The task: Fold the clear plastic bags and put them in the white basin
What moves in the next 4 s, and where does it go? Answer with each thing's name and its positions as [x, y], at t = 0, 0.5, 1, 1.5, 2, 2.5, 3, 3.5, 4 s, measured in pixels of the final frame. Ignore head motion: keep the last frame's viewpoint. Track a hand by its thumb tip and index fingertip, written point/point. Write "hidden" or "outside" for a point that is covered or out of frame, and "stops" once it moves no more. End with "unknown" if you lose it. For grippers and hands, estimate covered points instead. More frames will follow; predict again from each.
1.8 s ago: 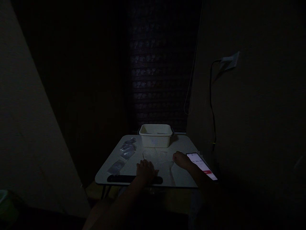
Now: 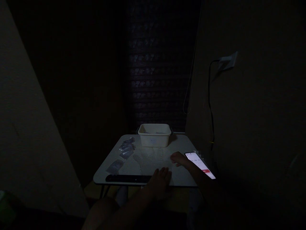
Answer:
left hand: [172, 195]/[172, 173] [171, 195]/[173, 177] [172, 185]/[174, 181] [171, 181]/[170, 180] [173, 184]/[171, 181] [171, 185]/[172, 182] [180, 205]/[177, 201] [160, 173]/[160, 165] [137, 161]/[137, 158]

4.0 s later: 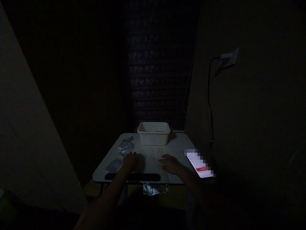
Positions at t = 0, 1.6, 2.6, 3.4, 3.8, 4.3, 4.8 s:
clear plastic bag: [151, 165] [153, 164] [151, 164] [151, 165] [152, 165] [155, 164] [157, 161]
left hand: [137, 159]/[136, 156] [141, 146]/[140, 148] [146, 165]/[147, 157] [151, 171]/[148, 160] [142, 192]/[149, 168] [146, 175]/[151, 172] [149, 175]/[148, 159]
right hand: [163, 167]/[159, 161] [165, 169]/[160, 164] [153, 163]/[153, 156] [151, 162]/[153, 155] [164, 165]/[158, 157] [174, 186]/[165, 169] [167, 163]/[165, 164]

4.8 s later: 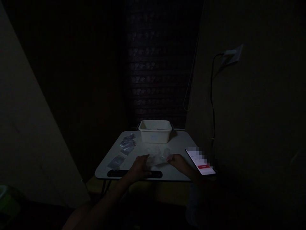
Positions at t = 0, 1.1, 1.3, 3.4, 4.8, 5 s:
left hand: [151, 172]/[150, 156] [145, 161]/[145, 162] [145, 160]/[144, 160] [155, 164]/[153, 156] [157, 160]/[150, 153] [155, 158]/[149, 153]
right hand: [168, 160]/[167, 161] [169, 161]/[168, 157] [169, 160]/[168, 156] [170, 153]/[168, 149] [159, 160]/[160, 153] [162, 158]/[163, 152]

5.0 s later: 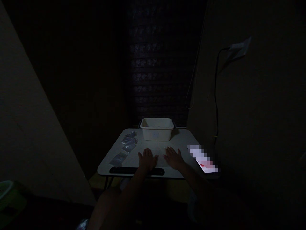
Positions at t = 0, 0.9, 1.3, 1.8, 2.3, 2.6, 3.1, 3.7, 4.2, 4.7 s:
right hand: [164, 155]/[165, 149] [165, 156]/[166, 149] [159, 156]/[159, 150] [164, 157]/[164, 150] [159, 158]/[159, 151] unknown

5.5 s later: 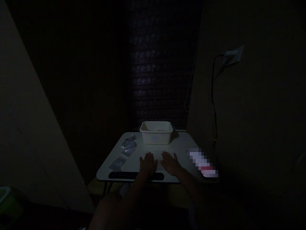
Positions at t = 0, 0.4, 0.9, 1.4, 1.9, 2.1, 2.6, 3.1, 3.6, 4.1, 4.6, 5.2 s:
left hand: [156, 161]/[153, 155] [157, 161]/[154, 154] [159, 160]/[156, 154] [159, 160]/[156, 154] [159, 160]/[156, 154] [158, 160]/[154, 154] [161, 161]/[158, 154] [156, 160]/[151, 154] [161, 162]/[157, 155] [155, 160]/[150, 153] [164, 170]/[163, 169] [161, 159]/[161, 161]
right hand: [160, 161]/[161, 155] [169, 154]/[172, 148] [168, 152]/[170, 147] unknown

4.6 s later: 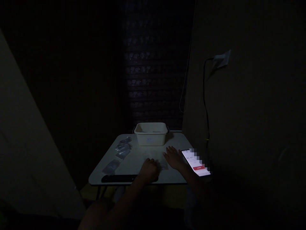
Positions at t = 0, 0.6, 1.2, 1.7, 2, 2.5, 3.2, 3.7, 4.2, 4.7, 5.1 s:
left hand: [159, 171]/[158, 171] [155, 161]/[156, 162] [144, 151]/[148, 155] [149, 156]/[150, 157] [148, 157]/[149, 156] [148, 157]/[151, 156] [145, 157]/[148, 153] [145, 157]/[146, 155] [148, 157]/[149, 157] [146, 158]/[147, 154] [151, 166]/[151, 158]
right hand: [164, 154]/[166, 149] [167, 148]/[165, 148] [161, 154]/[158, 154] [160, 157]/[159, 155] [161, 157]/[160, 154] [161, 157]/[160, 155] [163, 156]/[161, 152] [163, 156]/[163, 154] [167, 155]/[164, 150] unknown

